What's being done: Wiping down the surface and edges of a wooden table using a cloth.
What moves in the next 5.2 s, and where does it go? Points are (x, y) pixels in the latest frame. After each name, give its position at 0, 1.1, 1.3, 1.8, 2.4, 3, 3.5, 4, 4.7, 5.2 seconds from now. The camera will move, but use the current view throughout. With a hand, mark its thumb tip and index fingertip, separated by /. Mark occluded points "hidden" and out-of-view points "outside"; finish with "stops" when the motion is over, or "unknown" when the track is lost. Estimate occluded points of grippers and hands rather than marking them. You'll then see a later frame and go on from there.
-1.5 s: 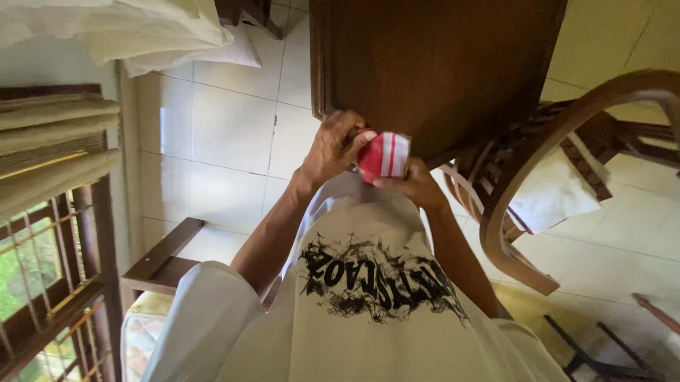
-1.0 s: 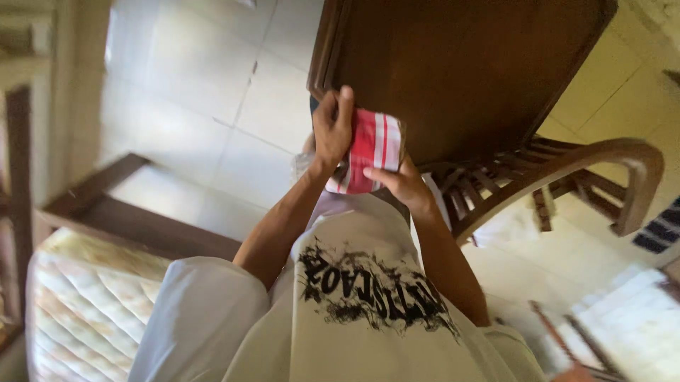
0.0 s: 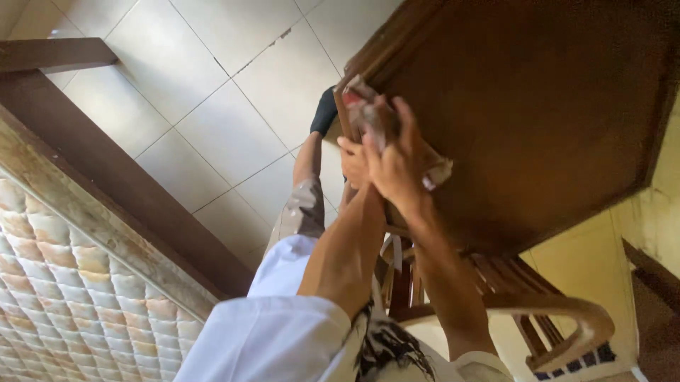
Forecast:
red and white striped cloth: (382, 125) (400, 54) (399, 50) (361, 90) (397, 48) (409, 55) (371, 82) (402, 49) (386, 70) (389, 68)
left hand: (342, 138)/(345, 141) (331, 143)/(342, 149) (331, 143)/(342, 148) (329, 143)/(341, 146) (328, 141)/(341, 146) (328, 137)/(344, 148) (330, 140)/(341, 149) (324, 144)/(332, 146) stops
right hand: (365, 138)/(386, 107) (380, 48)/(381, 16) (379, 50)/(385, 12) (342, 99)/(344, 58) (364, 58)/(390, 11) (383, 58)/(394, 16) (338, 99)/(350, 58) (372, 52)/(377, 18) (361, 78)/(364, 38) (356, 74)/(359, 35)

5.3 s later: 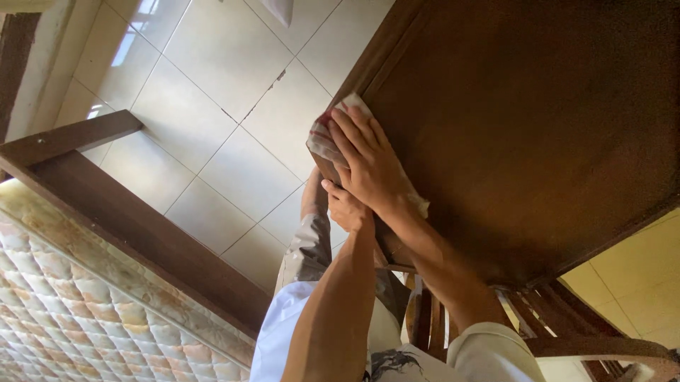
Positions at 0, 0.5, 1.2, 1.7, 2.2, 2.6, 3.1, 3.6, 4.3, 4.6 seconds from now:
red and white striped cloth: (353, 143) (388, 107) (377, 126) (399, 114) (423, 72) (422, 71) (384, 121) (436, 49) (407, 89) (438, 48)
left hand: (324, 181)/(337, 184) (323, 177)/(336, 181) (331, 167)/(329, 164) (304, 143)/(312, 145) (300, 142)/(314, 144) (305, 132)/(315, 138) stops
right hand: (332, 150)/(328, 120) (370, 113)/(384, 76) (352, 137)/(367, 103) (375, 121)/(393, 89) (395, 72)/(421, 31) (393, 67)/(419, 30) (359, 126)/(378, 93) (405, 44)/(439, 4) (380, 92)/(409, 56) (408, 47)/(444, 4)

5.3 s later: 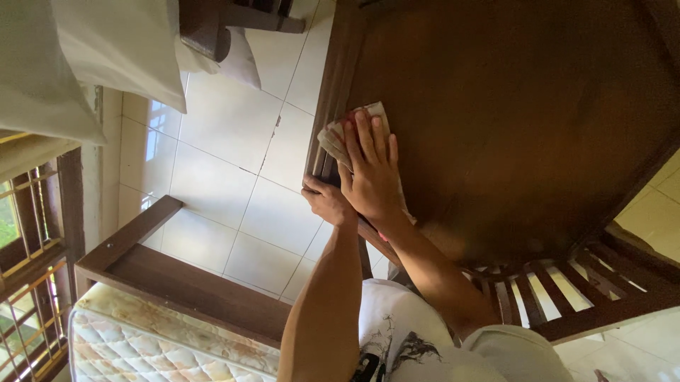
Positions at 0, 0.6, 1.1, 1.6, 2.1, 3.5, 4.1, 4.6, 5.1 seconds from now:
red and white striped cloth: (359, 143) (377, 67) (362, 121) (379, 65) (408, 64) (435, 48) (442, 48) (462, 26) (397, 108)
left hand: (306, 177)/(315, 181) (302, 181)/(312, 183) (301, 180)/(312, 182) (299, 183)/(309, 183) (300, 183)/(309, 183) (309, 193)/(306, 190) (301, 188)/(310, 190) (302, 186)/(308, 188) (303, 186)/(302, 188)
right hand: (339, 157)/(346, 123) (351, 81)/(368, 32) (341, 135)/(350, 98) (359, 82)/(370, 35) (381, 77)/(401, 32) (404, 56)/(431, 11) (415, 60)/(441, 7) (437, 35)/outside (373, 124)/(377, 82)

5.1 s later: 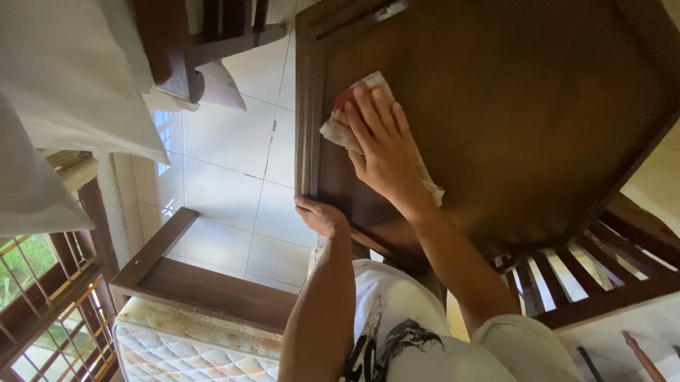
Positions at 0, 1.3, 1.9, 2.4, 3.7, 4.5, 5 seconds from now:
red and white striped cloth: (370, 122) (371, 77) (374, 80) (393, 70) (380, 90) (368, 123) (374, 92)
right hand: (350, 139)/(345, 101) (355, 100)/(354, 46) (357, 107)/(358, 52) (372, 98)/(381, 38) (361, 108)/(361, 60) (353, 141)/(355, 102) (361, 120)/(357, 71)

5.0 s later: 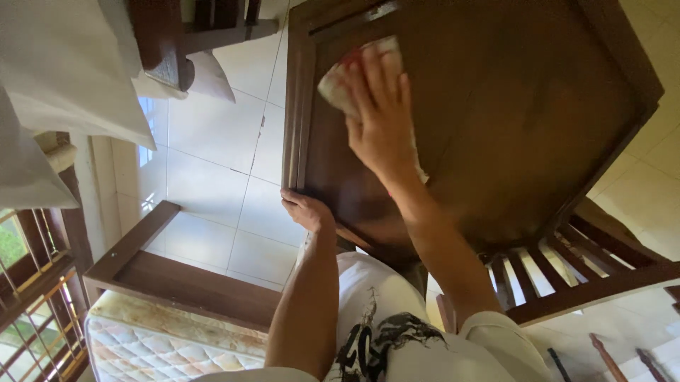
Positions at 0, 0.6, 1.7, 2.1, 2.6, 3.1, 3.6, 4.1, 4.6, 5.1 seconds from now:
red and white striped cloth: (368, 87) (383, 116) (332, 105) (334, 107) (314, 109) (312, 52) (327, 49) (317, 62) (386, 28) (420, 21)
left hand: (282, 192)/(289, 191) (286, 190)/(276, 192) (308, 192)/(284, 209) stops
right hand: (353, 114)/(352, 65) (368, 129)/(366, 93) (318, 119)/(306, 90) (329, 120)/(315, 90) (298, 113)/(280, 93) (294, 55)/(289, 23) (322, 54)/(305, 26) (293, 60)/(281, 44) (368, 20)/(356, 11) (368, 4)/(359, 7)

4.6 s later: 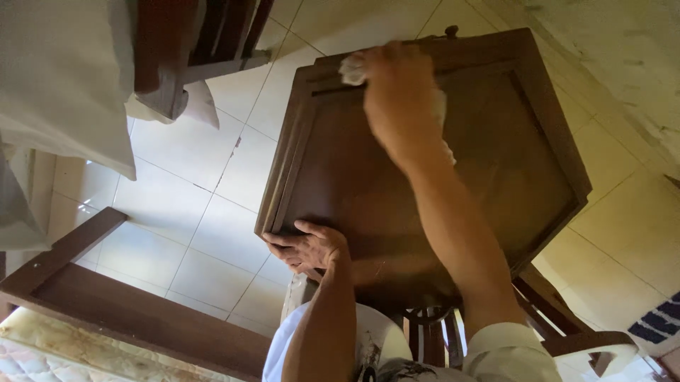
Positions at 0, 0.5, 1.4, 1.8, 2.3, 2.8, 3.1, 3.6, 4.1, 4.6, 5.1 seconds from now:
red and white striped cloth: (398, 85) (426, 85) (441, 82) (506, 68) (491, 97) (458, 144) (433, 169) (460, 127) (356, 142) (460, 128) (341, 156)
left hand: (296, 223)/(263, 236) (295, 222)/(263, 236) (296, 224)/(263, 239) (292, 225)/(259, 240) (289, 227)/(256, 242) (287, 226)/(256, 240) (285, 228)/(255, 242) (284, 230)/(251, 245) (286, 229)/(253, 246) (287, 230)/(255, 245) (290, 226)/(257, 241)
right hand: (384, 75)/(373, 64) (383, 60)/(373, 59) (416, 61)/(396, 52) (506, 50)/(483, 26) (489, 94)/(493, 50) (422, 150)/(453, 127) (409, 170)/(427, 149) (435, 129)/(453, 103) (340, 155)/(344, 129) (440, 130)/(465, 101) (326, 169)/(331, 141)

